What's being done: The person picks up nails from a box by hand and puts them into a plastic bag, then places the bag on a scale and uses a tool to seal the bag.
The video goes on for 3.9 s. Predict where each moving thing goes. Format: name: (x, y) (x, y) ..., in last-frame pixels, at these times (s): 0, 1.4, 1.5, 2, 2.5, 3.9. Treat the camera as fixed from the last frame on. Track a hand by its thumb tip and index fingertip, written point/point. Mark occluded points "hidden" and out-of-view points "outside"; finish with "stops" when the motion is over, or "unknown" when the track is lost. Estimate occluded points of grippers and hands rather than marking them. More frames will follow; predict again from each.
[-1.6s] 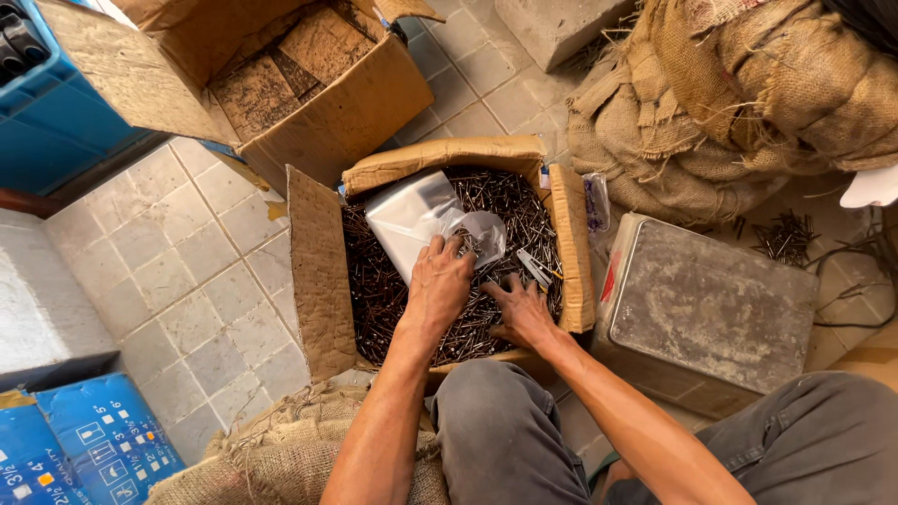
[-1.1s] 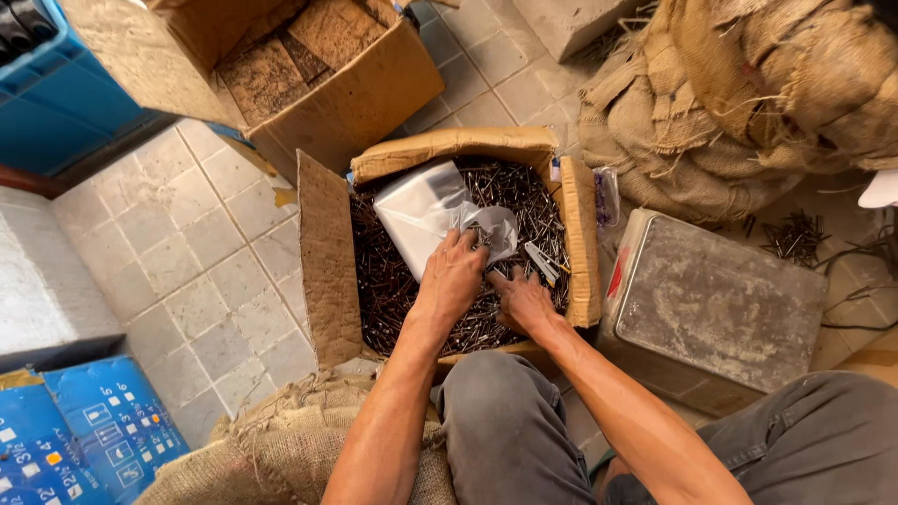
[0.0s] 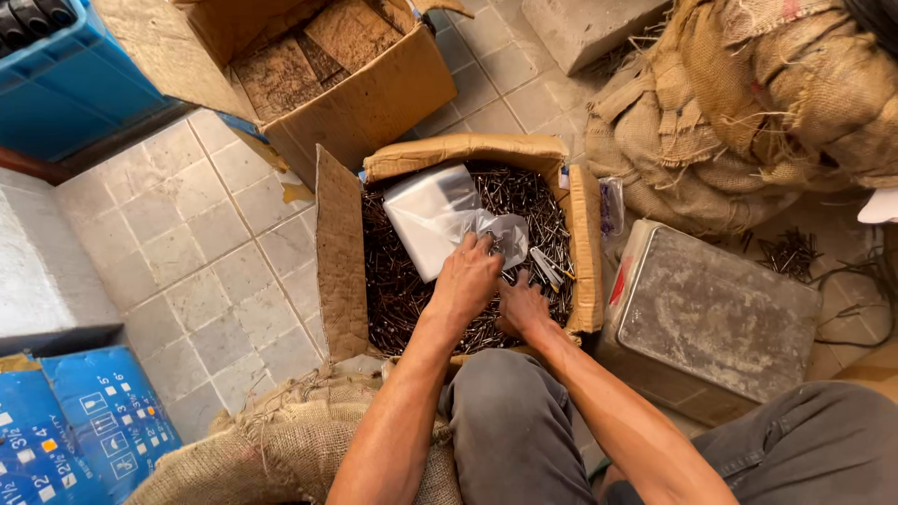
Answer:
right hand: (502, 297)/(497, 293) (513, 321)/(491, 301) (518, 315)/(500, 294) (518, 257)/(510, 230) (523, 284)/(515, 276) (535, 254)/(535, 241)

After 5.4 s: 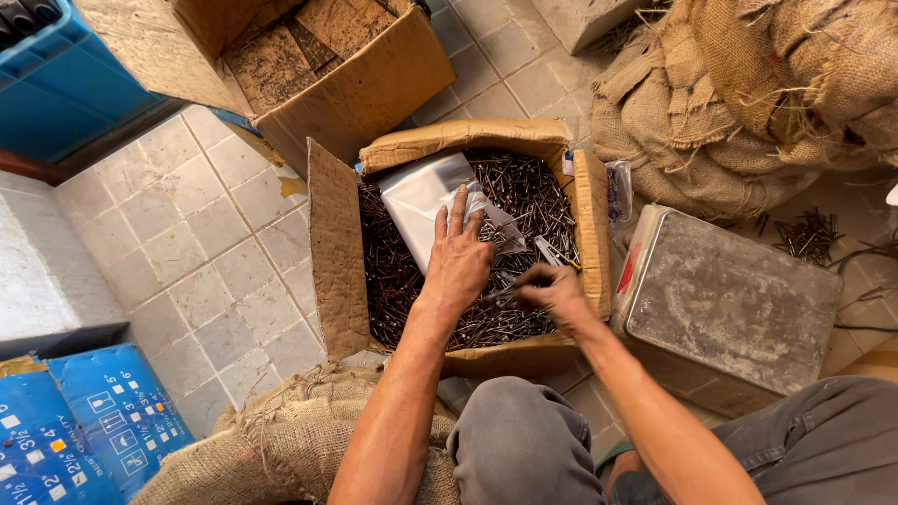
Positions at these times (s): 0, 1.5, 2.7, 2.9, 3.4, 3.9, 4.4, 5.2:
clear plastic bag of nails: (495, 229) (481, 209) (487, 220) (489, 221) (487, 222) (477, 211) (493, 208) (495, 208)
left hand: (496, 254)/(493, 265) (493, 244)/(468, 240) (484, 254)/(479, 237) (485, 252)/(479, 237) (486, 257)/(481, 248) stops
right hand: (513, 295)/(514, 284) (521, 225)/(513, 225) (474, 318)/(465, 294) (472, 313)/(467, 308) (536, 261)/(543, 248) (503, 229)/(487, 216) (553, 306)/(534, 298) (551, 302)/(538, 296)

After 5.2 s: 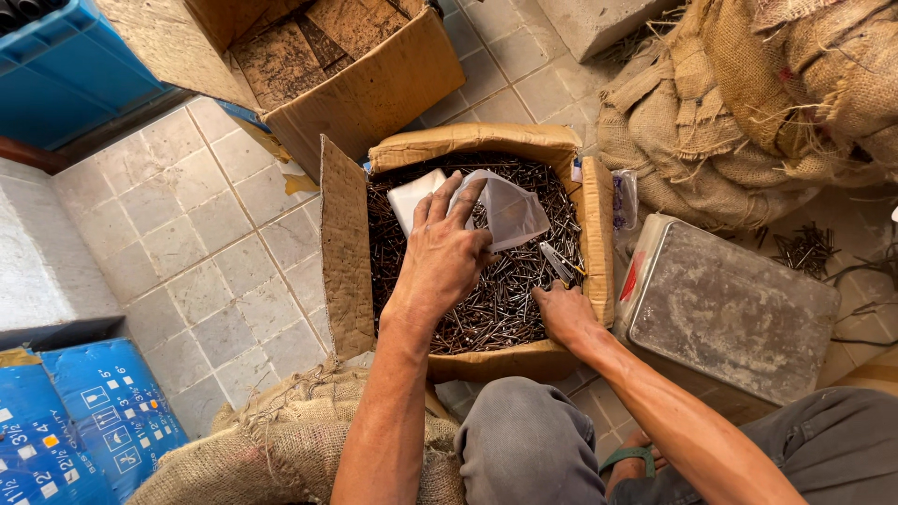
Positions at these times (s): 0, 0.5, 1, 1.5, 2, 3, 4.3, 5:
clear plastic bag of nails: (505, 212) (505, 211) (505, 211) (504, 210) (506, 211) (507, 218) (466, 190) (460, 195)
left hand: (498, 259)/(485, 252) (500, 258)/(485, 251) (500, 255)/(488, 250) (501, 254)/(488, 248) (500, 257)/(489, 250) (506, 261)/(492, 254) (475, 225)/(466, 230) (465, 221)/(449, 235)
right hand: (552, 307)/(539, 301) (551, 326)/(539, 298) (557, 309)/(536, 297) (554, 313)/(536, 294) (552, 303)/(534, 296) (571, 271)/(572, 245) (560, 282)/(553, 247) (497, 181)/(504, 175)

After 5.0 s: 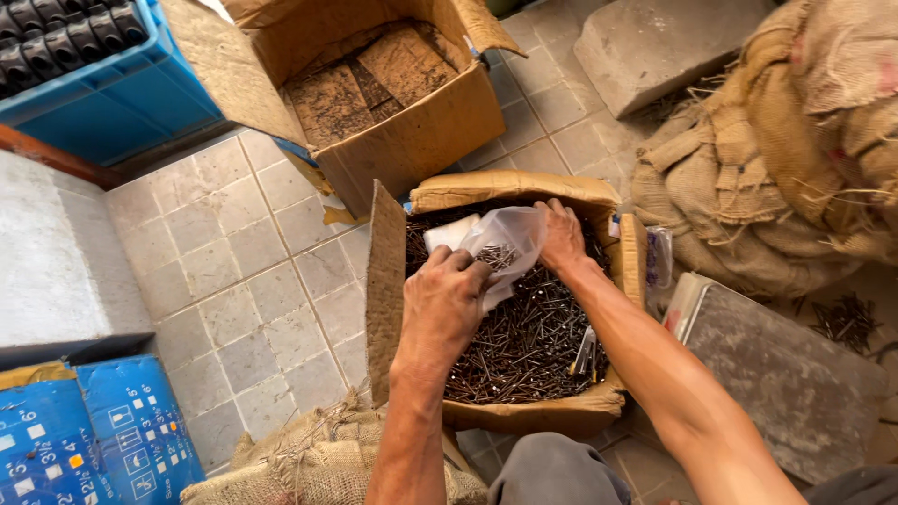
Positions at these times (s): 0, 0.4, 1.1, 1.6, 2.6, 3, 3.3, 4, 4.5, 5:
clear plastic bag of nails: (502, 248) (505, 248) (505, 253) (505, 252) (509, 251) (511, 251) (511, 251) (509, 251) (514, 247) (522, 250)
left hand: (506, 274)/(488, 285) (503, 275)/(486, 283) (508, 276)/(491, 284) (507, 277)/(490, 284) (510, 273)/(493, 286) (509, 278)/(492, 285) (510, 279)/(494, 285) (508, 275)/(492, 283) (516, 274)/(499, 284) (522, 279)/(508, 288)
right hand: (528, 227)/(535, 221) (571, 265)/(579, 292) (592, 407)/(569, 356) (605, 311)/(598, 304) (612, 305)/(606, 307) (592, 347)/(586, 345) (590, 321)/(587, 325) (582, 287)/(575, 288) (499, 374)/(512, 330) (520, 382)/(512, 338)

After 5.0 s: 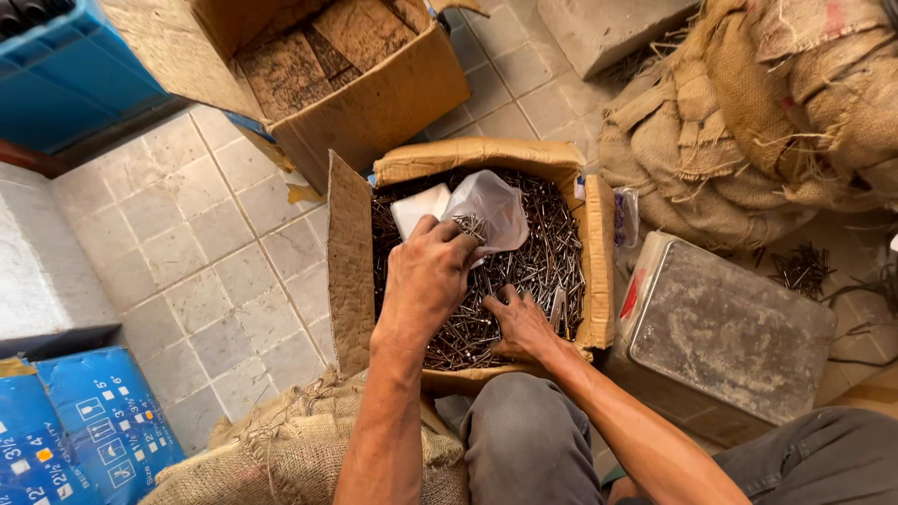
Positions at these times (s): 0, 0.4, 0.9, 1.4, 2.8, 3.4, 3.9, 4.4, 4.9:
clear plastic bag of nails: (484, 216) (486, 219) (486, 218) (486, 219) (479, 219) (469, 227) (476, 215) (419, 229) (406, 228)
left hand: (485, 246)/(473, 256) (485, 252)/(477, 259) (482, 248)/(475, 258) (484, 251)/(473, 259) (484, 270)/(480, 275) (464, 270)/(475, 279) (494, 235)/(490, 236) (379, 208)/(384, 235) (358, 212)/(366, 236)
right hand: (497, 350)/(487, 308) (510, 347)/(487, 312) (505, 339)/(489, 304) (506, 344)/(486, 310) (539, 257)/(557, 207) (512, 244)/(472, 230) (530, 324)/(524, 311) (530, 341)/(529, 334) (539, 346)/(533, 333)

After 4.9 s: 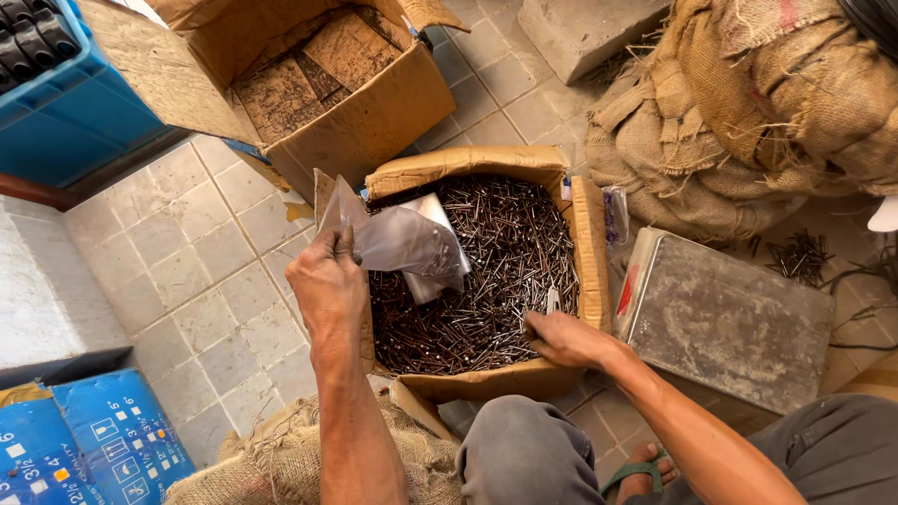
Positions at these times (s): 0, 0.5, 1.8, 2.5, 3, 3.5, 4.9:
clear plastic bag of nails: (396, 238) (393, 241) (587, 233) (802, 336) (792, 333) (792, 333) (471, 294)
left hand: (348, 226)/(357, 248) (344, 230)/(358, 249) (571, 290)/(612, 282) (826, 307)/(814, 308) (748, 302)/(703, 276) (751, 312)/(719, 293) (483, 333)/(489, 329)
right hand: (537, 347)/(531, 335) (454, 260)/(458, 257) (633, 397)/(628, 384) (820, 338)/(812, 336) (815, 358)/(809, 361) (824, 360)/(816, 364) (514, 332)/(498, 318)

